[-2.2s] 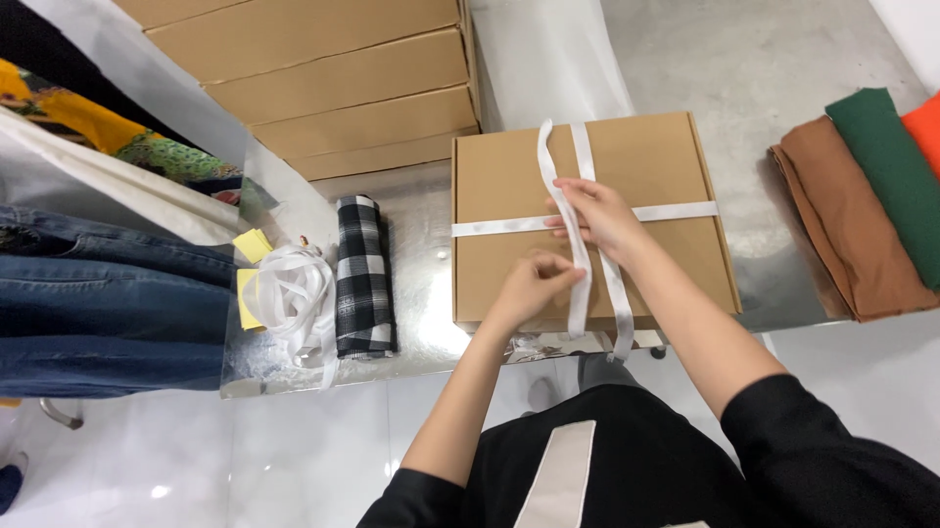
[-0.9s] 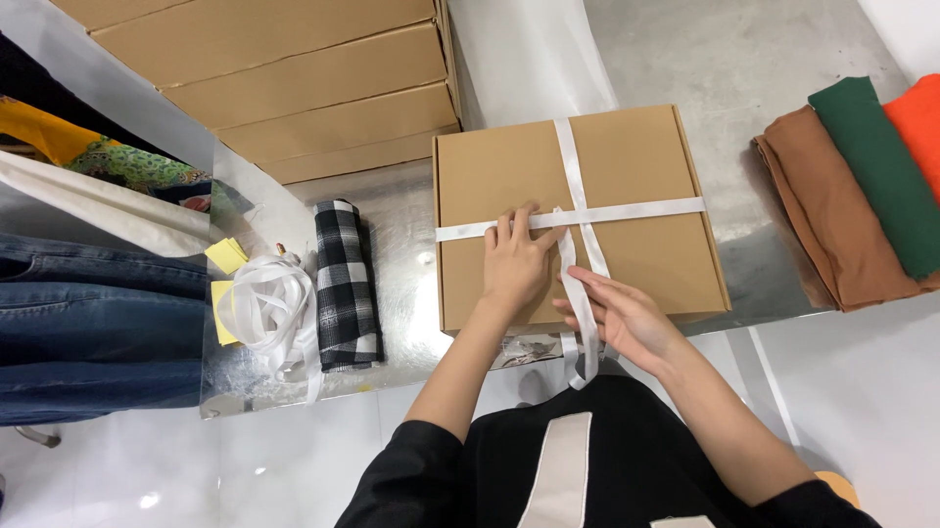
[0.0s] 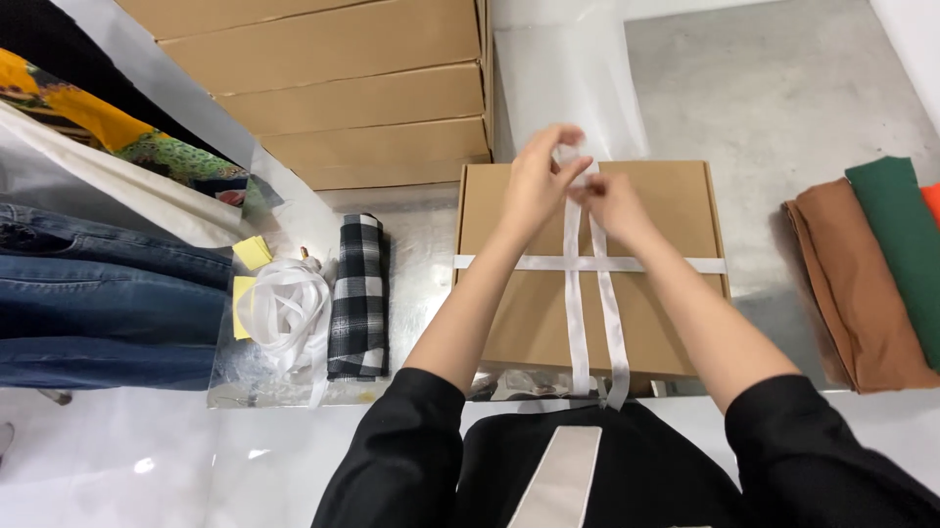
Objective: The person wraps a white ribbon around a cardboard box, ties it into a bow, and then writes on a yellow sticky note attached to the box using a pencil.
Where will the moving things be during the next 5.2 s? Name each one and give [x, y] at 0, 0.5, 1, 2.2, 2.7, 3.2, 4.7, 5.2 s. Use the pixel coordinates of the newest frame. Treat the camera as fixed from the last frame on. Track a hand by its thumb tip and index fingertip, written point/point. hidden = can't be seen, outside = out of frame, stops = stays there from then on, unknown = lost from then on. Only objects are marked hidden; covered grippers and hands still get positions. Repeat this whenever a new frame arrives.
flat brown cardboard box: [589, 264] [589, 264] [589, 264] [589, 264] [589, 264] [589, 264] [589, 264] [594, 287]
white ribbon strip: [582, 257] [589, 262] [590, 256] [594, 253] [593, 252] [586, 255] [589, 258] [586, 293]
left hand: [591, 159]/[579, 137] [583, 242]/[549, 204] [582, 249]/[557, 206] [584, 245]/[575, 234] [590, 240]/[585, 229] [585, 235]/[575, 205] [581, 279]/[573, 279] [566, 297]/[558, 291]
right hand: [571, 196]/[576, 197] [572, 154]/[578, 157] [613, 113]/[608, 107] [597, 309]/[599, 314] [598, 334]/[589, 346] [573, 341]/[569, 347] [610, 241]/[612, 241] [639, 307]/[642, 324]

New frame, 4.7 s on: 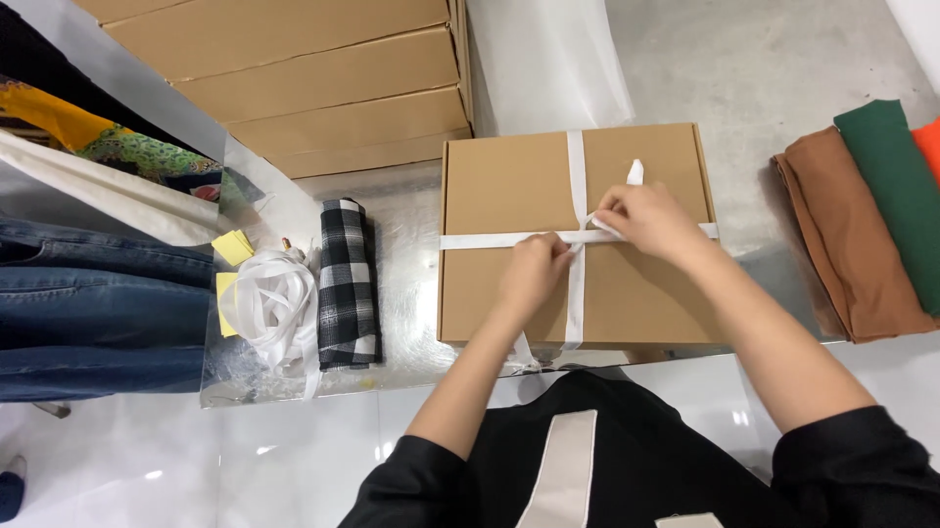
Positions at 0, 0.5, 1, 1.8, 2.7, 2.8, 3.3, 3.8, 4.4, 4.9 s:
flat brown cardboard box: [579, 235] [585, 267] [587, 264] [583, 279] stops
white ribbon strip: [579, 238] [577, 273] [578, 273] [580, 295] [583, 284] [582, 286] [578, 285] [580, 285] [585, 299] [591, 301]
left hand: [572, 259]/[564, 259] [557, 279]/[549, 273] [549, 271]/[525, 285] [592, 267]/[588, 281] [591, 293]/[601, 274] [590, 296]/[598, 275] [603, 289]/[609, 275] [592, 290]/[585, 274] [591, 294]/[602, 291] [584, 316]/[596, 308]
right hand: [599, 218]/[601, 218] [631, 284]/[636, 302] [644, 300]/[651, 326] [598, 274]/[608, 298] [592, 290]/[576, 282] [592, 290]/[575, 282] [592, 297]/[571, 285] [594, 296]/[607, 279] [602, 304]/[612, 275] [618, 292]/[629, 252]

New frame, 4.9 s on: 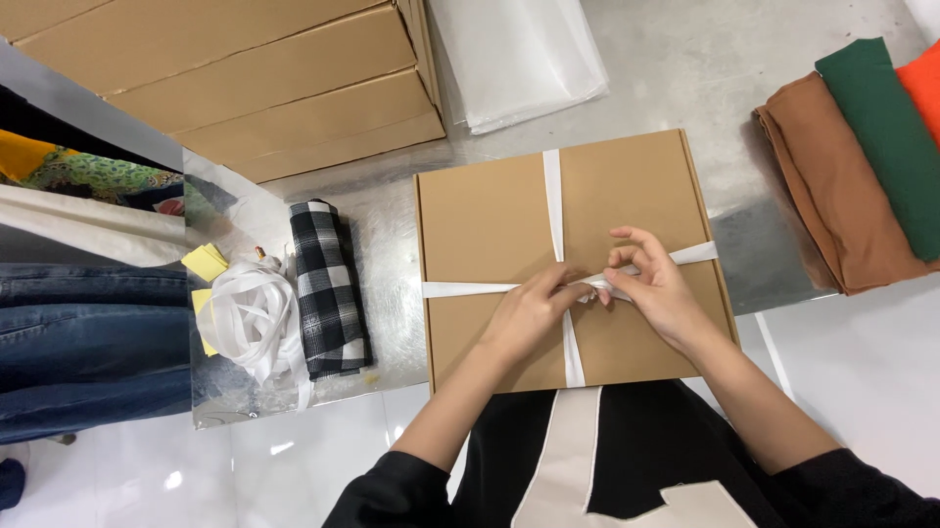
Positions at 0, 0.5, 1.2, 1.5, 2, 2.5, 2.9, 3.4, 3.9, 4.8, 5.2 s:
white ribbon strip: [579, 287] [578, 285] [569, 279] [570, 275] [571, 264] [566, 272] [568, 270] [567, 276] [558, 278] [562, 277] [579, 283]
left hand: [572, 303]/[584, 293] [572, 298]/[586, 289] [514, 304]/[518, 301] [543, 327]/[545, 320] [624, 293]/[621, 299] [556, 270]/[545, 243] [556, 276]/[564, 267] [547, 301]/[545, 297] [542, 293]/[536, 291] [533, 305]/[520, 288] [581, 304]/[581, 285]
right hand: [605, 275]/[613, 232] [594, 293]/[586, 282] [625, 261]/[620, 257] [608, 229]/[605, 223] [513, 301]/[511, 300] [615, 294]/[623, 272] [613, 295]/[616, 285] [619, 287]/[620, 271] [565, 289]/[558, 283] [601, 289]/[600, 265] [616, 303]/[615, 300]

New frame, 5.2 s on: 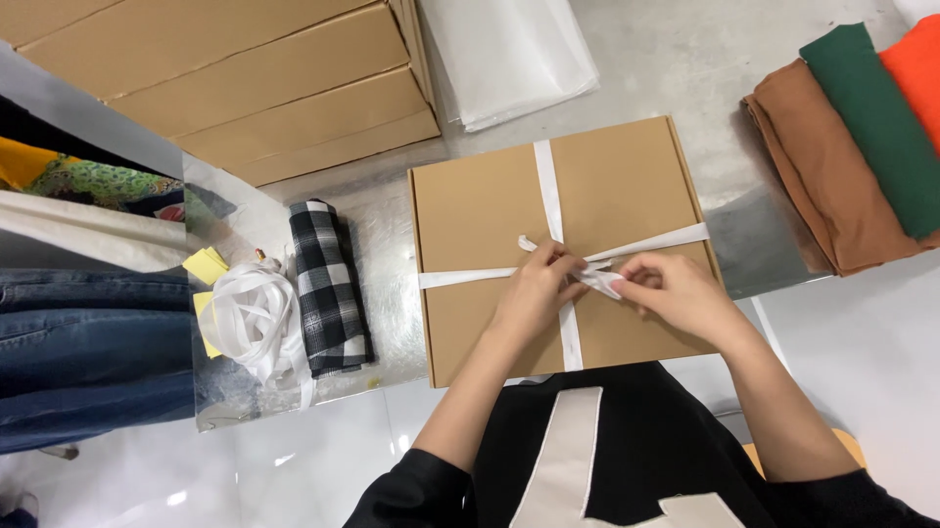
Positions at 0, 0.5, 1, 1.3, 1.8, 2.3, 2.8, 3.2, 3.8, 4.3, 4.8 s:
white ribbon strip: [579, 271] [568, 256] [568, 266] [565, 263] [559, 267] [560, 268] [564, 264] [569, 262] [546, 221] stops
left hand: [581, 292]/[580, 272] [571, 256]/[566, 266] [567, 252]/[567, 252] [553, 244]/[543, 224] [546, 284]/[545, 269] [532, 305]/[525, 296] [531, 312]/[521, 292] [560, 286]/[563, 269] [448, 260]/[441, 252] [417, 242]/[415, 234] [221, 318]/[209, 311]
right hand: [616, 288]/[615, 286] [582, 267]/[590, 259] [579, 300]/[579, 301] [596, 279]/[604, 269] [564, 274]/[558, 265] [563, 275]/[557, 266] [572, 278]/[568, 248] [600, 279]/[602, 272] [631, 188]/[638, 171] [596, 154]/[599, 143] [304, 230]/[294, 220]

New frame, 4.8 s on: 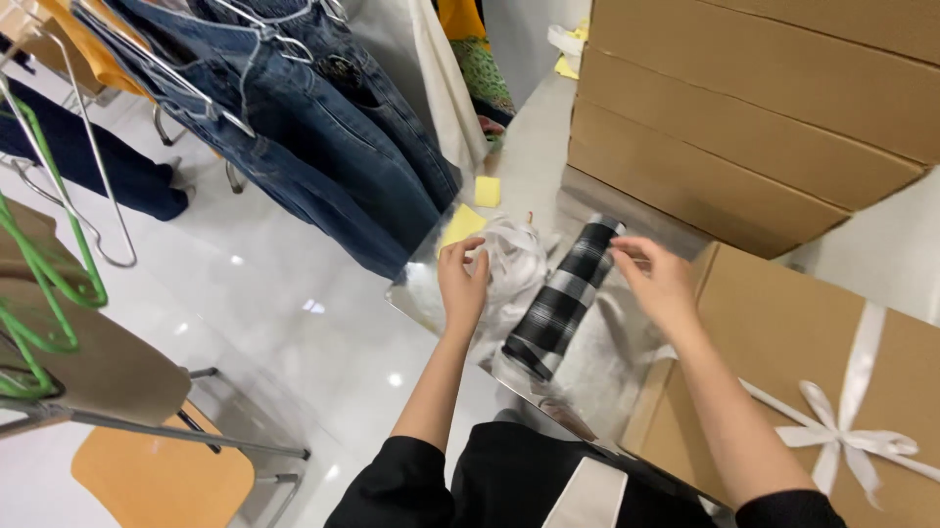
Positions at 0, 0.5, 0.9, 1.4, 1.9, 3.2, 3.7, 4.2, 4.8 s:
yellow sticky note: [461, 227] [466, 239] [460, 235] [451, 214] [667, 238] outside outside outside outside
yellow pencil with pink eraser: [530, 219] [535, 201] [540, 186] [562, 154] [689, 351] outside outside outside outside
left hand: [485, 253]/[483, 241] [450, 242]/[446, 233] [450, 241]/[442, 232] [439, 222]/[435, 221] [636, 247]/[640, 225] [878, 387]/[882, 348] [883, 402]/[899, 356] [886, 391]/[893, 352] [882, 392]/[887, 356]
right hand: [614, 255]/[613, 240] [526, 215]/[545, 214] [553, 145]/[561, 151] [583, 138]/[586, 134] [660, 257]/[639, 265] outside outside outside outside

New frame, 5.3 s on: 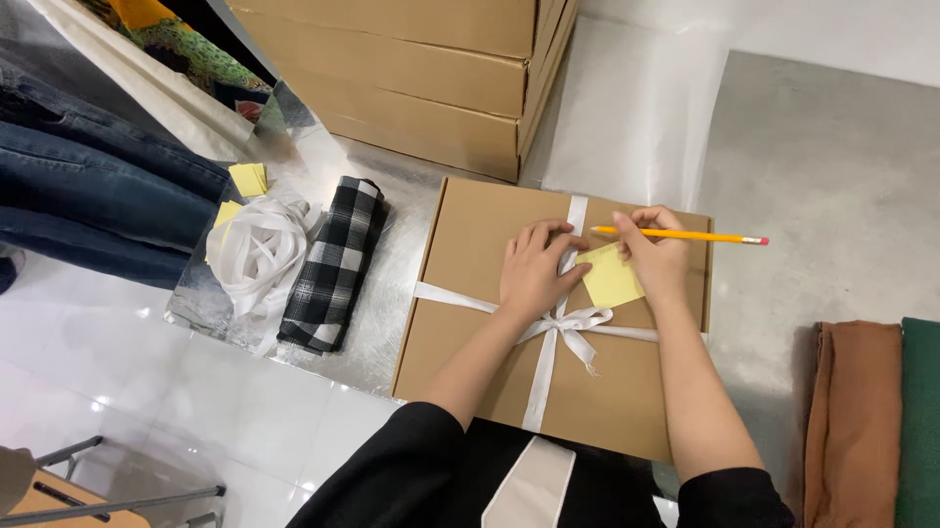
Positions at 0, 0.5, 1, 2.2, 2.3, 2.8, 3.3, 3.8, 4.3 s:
yellow pencil with pink eraser: [680, 235] [670, 222] [659, 222] [694, 240] [699, 254] [665, 235] [655, 223] [661, 225] [667, 225]
right hand: [615, 214]/[626, 223] [623, 208]/[622, 238] [608, 212]/[613, 242] [649, 207]/[639, 211] [658, 209]/[656, 208] [602, 228]/[611, 248] [607, 225]/[613, 250] [612, 223]/[617, 249] [617, 223]/[621, 247]

